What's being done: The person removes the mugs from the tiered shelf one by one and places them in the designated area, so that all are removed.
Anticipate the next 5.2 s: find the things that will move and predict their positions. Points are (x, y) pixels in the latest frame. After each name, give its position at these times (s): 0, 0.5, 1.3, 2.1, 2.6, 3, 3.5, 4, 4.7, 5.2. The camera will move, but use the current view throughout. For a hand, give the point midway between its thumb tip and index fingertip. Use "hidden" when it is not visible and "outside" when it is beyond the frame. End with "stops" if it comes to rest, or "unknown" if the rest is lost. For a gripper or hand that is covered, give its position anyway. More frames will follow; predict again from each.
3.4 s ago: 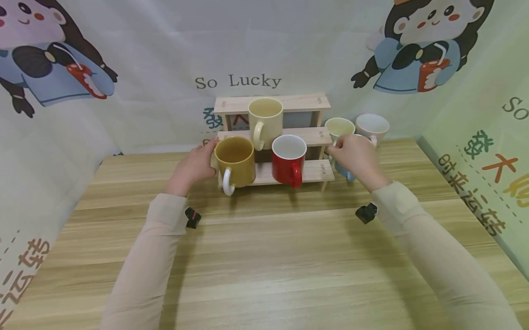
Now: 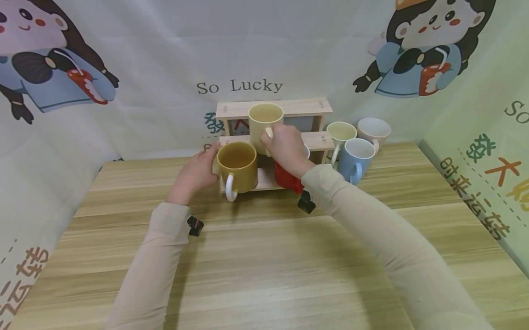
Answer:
pale yellow mug: (265, 126) (264, 124) (293, 106) (349, 112) (382, 118) (403, 128) (408, 147) (396, 162) (394, 160) (393, 158)
right hand: (263, 140) (265, 135) (291, 124) (341, 129) (371, 135) (391, 143) (395, 159) (387, 169) (382, 171) (385, 168)

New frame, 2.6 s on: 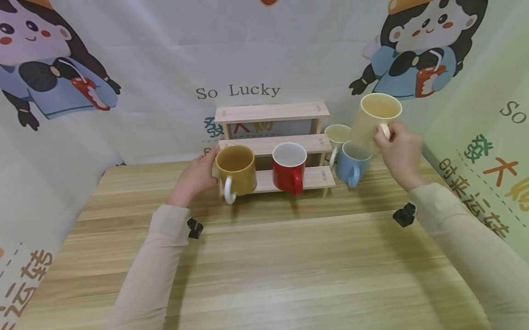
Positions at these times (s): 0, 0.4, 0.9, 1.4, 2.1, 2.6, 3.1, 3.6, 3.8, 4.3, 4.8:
pale yellow mug: (376, 120) (397, 129) (403, 148) (392, 162) (390, 161) stops
right hand: (368, 136) (387, 144) (392, 160) (384, 170) (380, 172) (382, 169) (375, 169) (353, 177) (342, 178) (309, 180) (288, 181)

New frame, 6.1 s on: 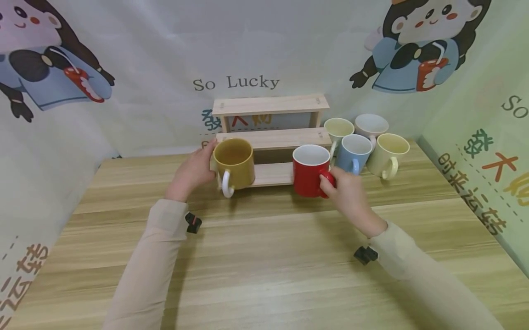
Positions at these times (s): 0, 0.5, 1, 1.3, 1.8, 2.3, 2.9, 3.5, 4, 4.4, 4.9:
red mug with white inside: (312, 171) (345, 168) (373, 175) (378, 177) (376, 180) (375, 179) stops
right hand: (316, 179) (348, 182) (374, 187) (378, 187) (375, 188) (369, 191) (364, 191) (373, 187) (372, 185) (350, 178) (294, 181)

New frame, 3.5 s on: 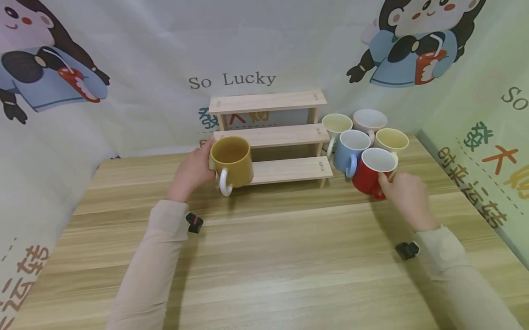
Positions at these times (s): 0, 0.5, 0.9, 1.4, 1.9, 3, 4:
right hand: (371, 183) (370, 181) (348, 174) (292, 178) (246, 188) (245, 189) (255, 169)

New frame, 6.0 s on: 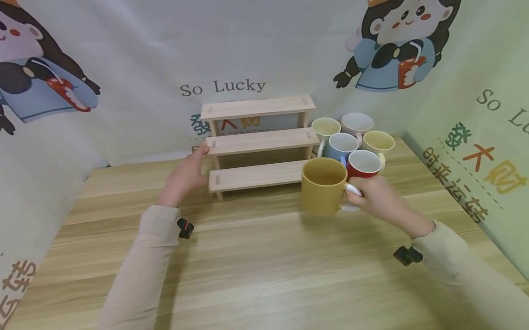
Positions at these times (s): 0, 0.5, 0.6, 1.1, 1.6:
mustard mug with white handle: (323, 187) (402, 177) (413, 173) (411, 172) (403, 175)
right hand: (338, 194) (417, 191) (426, 189) (419, 186) (409, 185)

